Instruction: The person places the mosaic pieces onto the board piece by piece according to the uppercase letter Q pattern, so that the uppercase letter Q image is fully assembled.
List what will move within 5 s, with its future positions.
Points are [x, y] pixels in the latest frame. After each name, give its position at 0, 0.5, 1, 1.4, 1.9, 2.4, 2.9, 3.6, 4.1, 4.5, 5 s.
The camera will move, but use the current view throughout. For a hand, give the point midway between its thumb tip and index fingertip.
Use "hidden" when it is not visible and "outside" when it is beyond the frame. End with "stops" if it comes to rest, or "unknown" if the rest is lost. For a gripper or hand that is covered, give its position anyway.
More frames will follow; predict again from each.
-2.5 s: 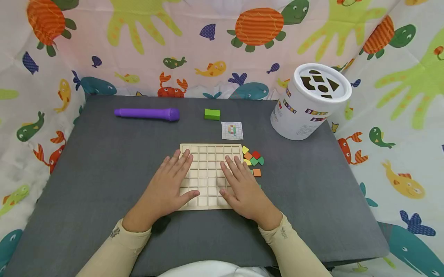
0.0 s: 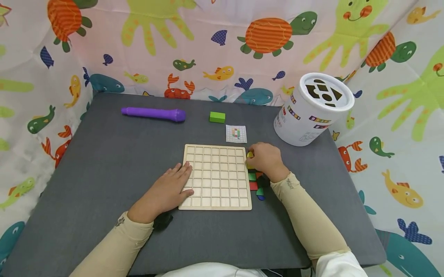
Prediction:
yellow quarter-circle tile: [250, 155] [213, 158] [206, 159] stops
red square tile: [260, 158] [260, 158] [260, 158] [260, 158] [260, 158] [260, 158] [260, 158] [262, 154] [234, 155] [217, 158] [216, 158]
right hand: [250, 155] [215, 160] [206, 158] [209, 159] [245, 155] [265, 158] [260, 157] [260, 156] [235, 157] [218, 159] [216, 160]

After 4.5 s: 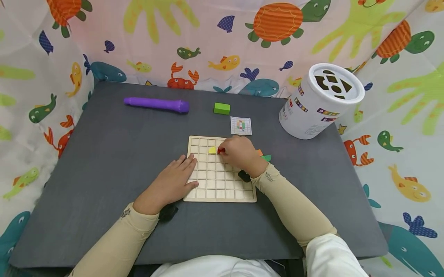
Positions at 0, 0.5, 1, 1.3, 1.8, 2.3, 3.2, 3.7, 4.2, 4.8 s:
yellow quarter-circle tile: [256, 158] [256, 158] [256, 158] [256, 158] [256, 158] [256, 158] [255, 153] [233, 153] [229, 150] [229, 151]
right hand: [223, 152] [220, 153] [232, 158] [248, 164] [264, 162] [262, 161] [256, 156] [235, 156] [230, 152] [231, 154]

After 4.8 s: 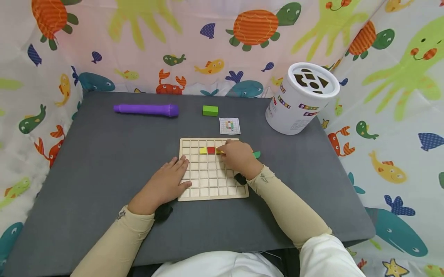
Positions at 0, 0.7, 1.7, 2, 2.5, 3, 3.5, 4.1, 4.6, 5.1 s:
orange square tile: [248, 150] [248, 150] [248, 150] [248, 150] [248, 149] [215, 156] [200, 157] stops
orange square tile: [254, 164] [254, 164] [254, 164] [254, 164] [254, 164] [254, 164] [254, 164] [257, 166] [250, 165] [205, 170]
right hand: [221, 153] [239, 156] [255, 150] [255, 153] [248, 151] [217, 156] [204, 159] [255, 167] [248, 168] [208, 171]

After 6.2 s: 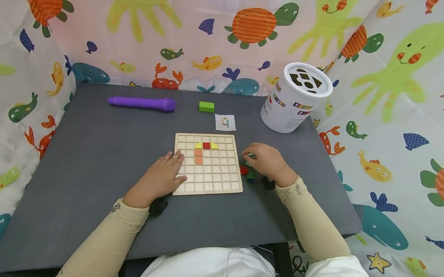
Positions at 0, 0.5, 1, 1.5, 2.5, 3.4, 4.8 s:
green quarter-circle tile: [251, 151] [251, 151] [251, 148] [253, 153] [206, 162] [198, 169] [200, 170]
right hand: [244, 157] [254, 151] [252, 149] [254, 154] [210, 165] [198, 171] [246, 154]

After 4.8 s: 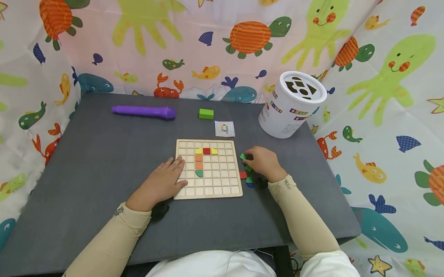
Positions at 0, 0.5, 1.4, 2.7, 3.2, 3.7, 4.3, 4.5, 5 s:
green square tile: [243, 157] [245, 156] [214, 159] stops
green square tile: [248, 168] [248, 168] hidden [253, 164] [231, 168] [215, 167] stops
right hand: [245, 158] [247, 158] [218, 161] [253, 165] [235, 166] [218, 169] stops

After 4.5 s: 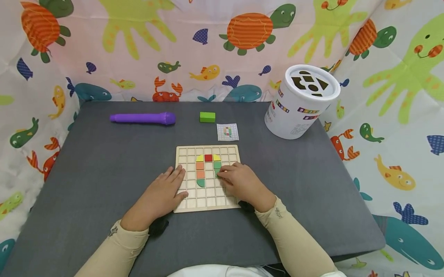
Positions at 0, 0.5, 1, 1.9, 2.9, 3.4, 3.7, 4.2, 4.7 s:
red square tile: hidden hidden hidden [248, 179] [252, 175] [249, 172] [247, 174] [228, 181] [209, 181]
right hand: [221, 178] [221, 178] [236, 169] [245, 176] [251, 173] [250, 172] [249, 175] [232, 183] [212, 185]

